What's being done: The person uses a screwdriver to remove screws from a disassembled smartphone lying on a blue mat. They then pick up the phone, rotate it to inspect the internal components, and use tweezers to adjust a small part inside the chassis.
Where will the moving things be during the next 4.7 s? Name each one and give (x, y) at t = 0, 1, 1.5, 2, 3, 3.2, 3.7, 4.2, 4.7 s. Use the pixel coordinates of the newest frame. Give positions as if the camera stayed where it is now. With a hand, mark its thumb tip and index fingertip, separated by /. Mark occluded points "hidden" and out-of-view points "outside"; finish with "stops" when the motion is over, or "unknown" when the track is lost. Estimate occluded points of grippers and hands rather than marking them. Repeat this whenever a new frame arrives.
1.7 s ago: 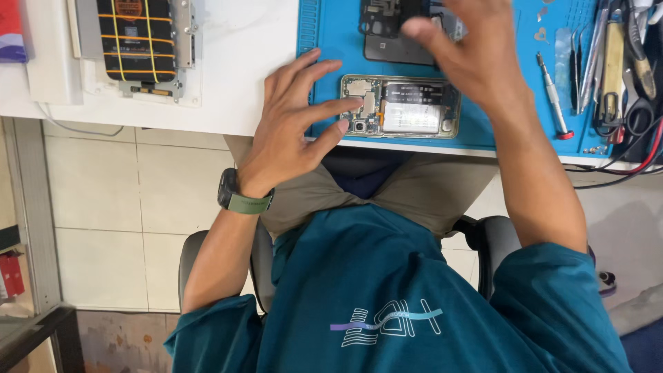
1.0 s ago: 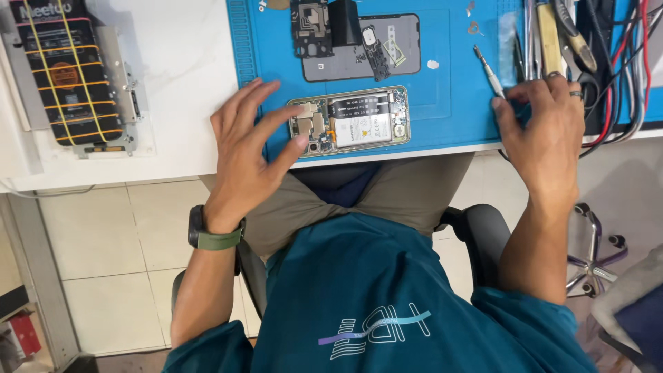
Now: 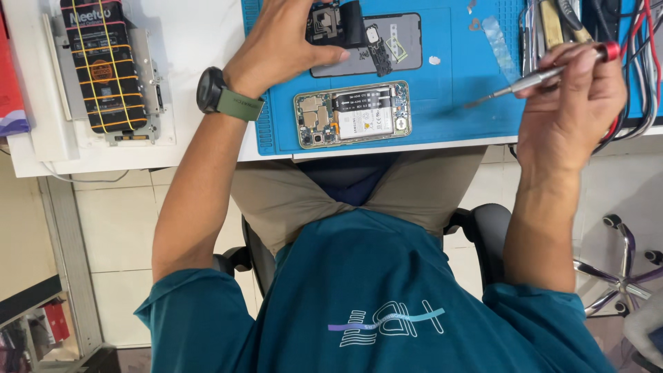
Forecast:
silver screwdriver with red cap: (541, 78) outside outside outside outside outside (428, 15) (415, 38) (412, 43)
black motherboard cover with flap: (335, 25) (279, 48) (264, 56) stops
left hand: (347, 50)/outside (299, 69)/(276, 23) (365, 51)/(342, 40) (353, 49)/(333, 42) (341, 37)/(344, 56) (332, 28)/(334, 53) (337, 47)/(342, 69) (336, 64)/(339, 77) (332, 68)/(337, 80)
right hand: (587, 53)/(563, 65) outside outside outside outside outside outside (420, 9)/outside (419, 10)/outside

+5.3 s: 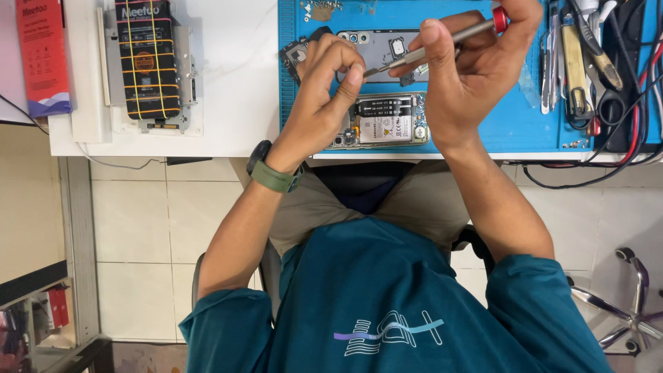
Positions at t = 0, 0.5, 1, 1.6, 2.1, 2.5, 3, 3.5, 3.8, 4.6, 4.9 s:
silver screwdriver with red cap: (433, 47) (427, 48) (423, 51) (346, 108) (335, 110) (334, 108) (321, 115) (315, 120) (319, 122) (403, 148) (413, 141)
left hand: (359, 69)/(361, 83) (351, 70)/(355, 85) (350, 72)/(356, 84) (295, 150)/(307, 137) (294, 148)/(307, 134) (289, 138)/(326, 117) (292, 135)/(322, 129) (292, 138)/(326, 117) (294, 136)/(326, 118) (326, 137)/(328, 112) (325, 135)/(324, 106)
right hand: (435, 25)/outside (436, 20)/outside (432, 25)/outside (332, 112)/(342, 83) (325, 115)/(331, 84) (325, 113)/(331, 83) (312, 129)/(330, 116) (332, 125)/(302, 101) (338, 127)/(303, 103) (382, 132)/(363, 121) (377, 140)/(356, 131)

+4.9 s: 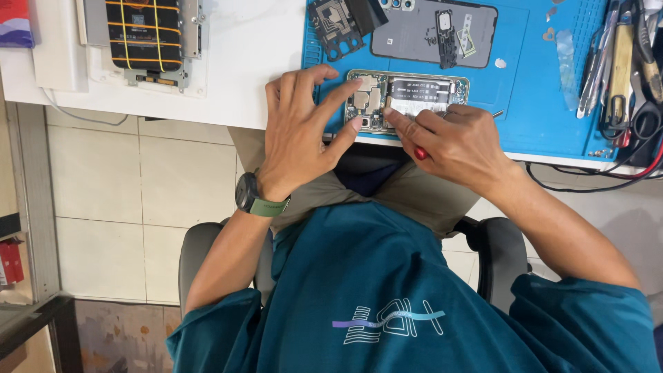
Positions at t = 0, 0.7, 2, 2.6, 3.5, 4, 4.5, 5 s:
opened smartphone with green frame: (406, 103) (406, 103) (406, 103) (406, 103) (410, 103) (455, 180) (483, 192) (557, 204)
silver screwdriver with red cap: (456, 135) (454, 124) (448, 117) (538, 85) (565, 103) stops
left hand: (358, 116)/(360, 81) (357, 116)/(356, 83) (520, 371)/(520, 337) (546, 350)/outside (358, 163)/(323, 147) (452, 204)/(437, 154) (465, 223)/(447, 170) (517, 234)/(525, 194)
right hand: (406, 125)/(386, 114) (405, 119)/(383, 110) (415, 109)/(404, 91) (543, 92)/(541, 59) (413, 139)/(420, 62) (508, 167)/(504, 130) (531, 185)/(517, 169) (586, 200)/(554, 181)

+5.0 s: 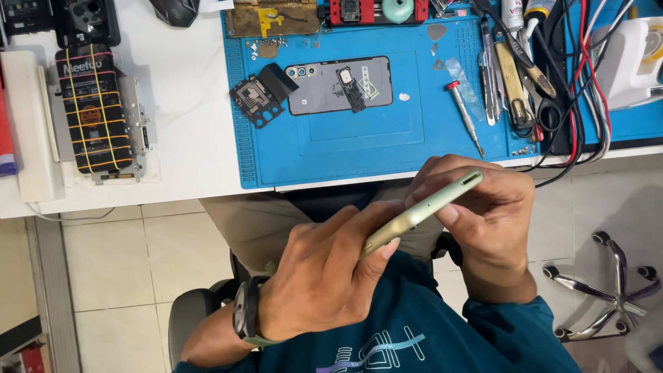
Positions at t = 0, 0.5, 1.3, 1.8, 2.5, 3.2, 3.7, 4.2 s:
opened smartphone with green frame: (420, 213) (437, 225) (440, 219) (418, 211) (407, 214) (392, 217) (401, 212) (414, 219)
left hand: (387, 246)/(385, 212) (391, 242)/(401, 204) (392, 235)/(401, 202) (390, 240)/(390, 204) (389, 246)/(381, 214) (378, 242)/(364, 205) (380, 235)/(376, 212) (380, 240)/(381, 214)
right hand: (439, 206)/(421, 194) (461, 209)/(429, 198) (466, 206)/(426, 195) (439, 210)/(424, 192) (437, 208)/(423, 189) (438, 202)/(415, 190) (433, 200)/(415, 192) (436, 200)/(407, 193)

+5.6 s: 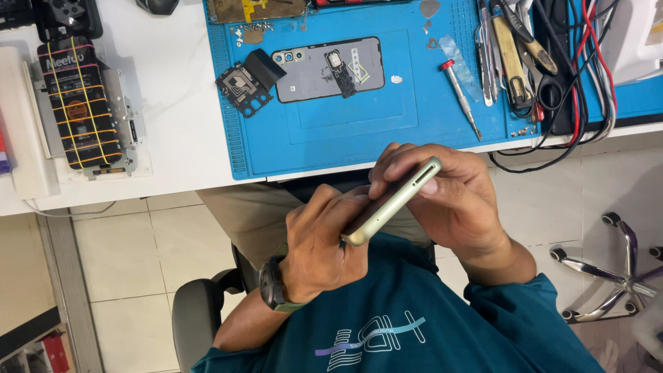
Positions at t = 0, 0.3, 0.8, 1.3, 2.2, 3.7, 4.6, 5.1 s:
opened smartphone with green frame: (391, 202) (388, 204) (374, 205) (380, 200) (382, 213) (370, 204) (357, 191) (345, 182)
left hand: (362, 215)/(369, 202) (369, 219)/(370, 206) (365, 224)/(350, 208) (367, 218)/(356, 203) (357, 219)/(355, 208) (359, 219)/(349, 183) (354, 209)/(333, 169) (354, 206)/(329, 173)
right hand: (423, 184)/(389, 176) (418, 190)/(389, 182) (406, 193)/(378, 173) (409, 192)/(379, 170) (412, 196)/(380, 179) (385, 172)/(396, 163) (392, 157)/(433, 118) (348, 189)/(375, 176)

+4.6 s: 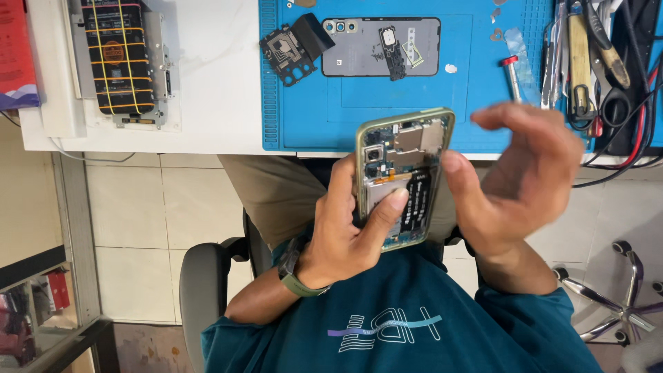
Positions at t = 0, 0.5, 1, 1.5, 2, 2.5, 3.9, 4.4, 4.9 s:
opened smartphone with green frame: (401, 180) (392, 169) (397, 172) (407, 171) (421, 186) (440, 224) (422, 206) (429, 193) (435, 199)
left hand: (397, 198)/(377, 153) (393, 195)/(372, 156) (401, 200)/(375, 154) (402, 201)/(381, 161) (407, 214)/(389, 164) (422, 250)/(397, 167) (414, 240)/(383, 169) (420, 237)/(391, 169) (422, 247)/(391, 176)
right hand: (451, 149)/(512, 113) (394, 177)/(437, 168) (412, 186)/(438, 100) (408, 179)/(427, 124) (414, 188)/(447, 149) (472, 218)/(469, 163) (464, 216)/(501, 140) (437, 236)/(515, 206) (441, 233)/(510, 195)

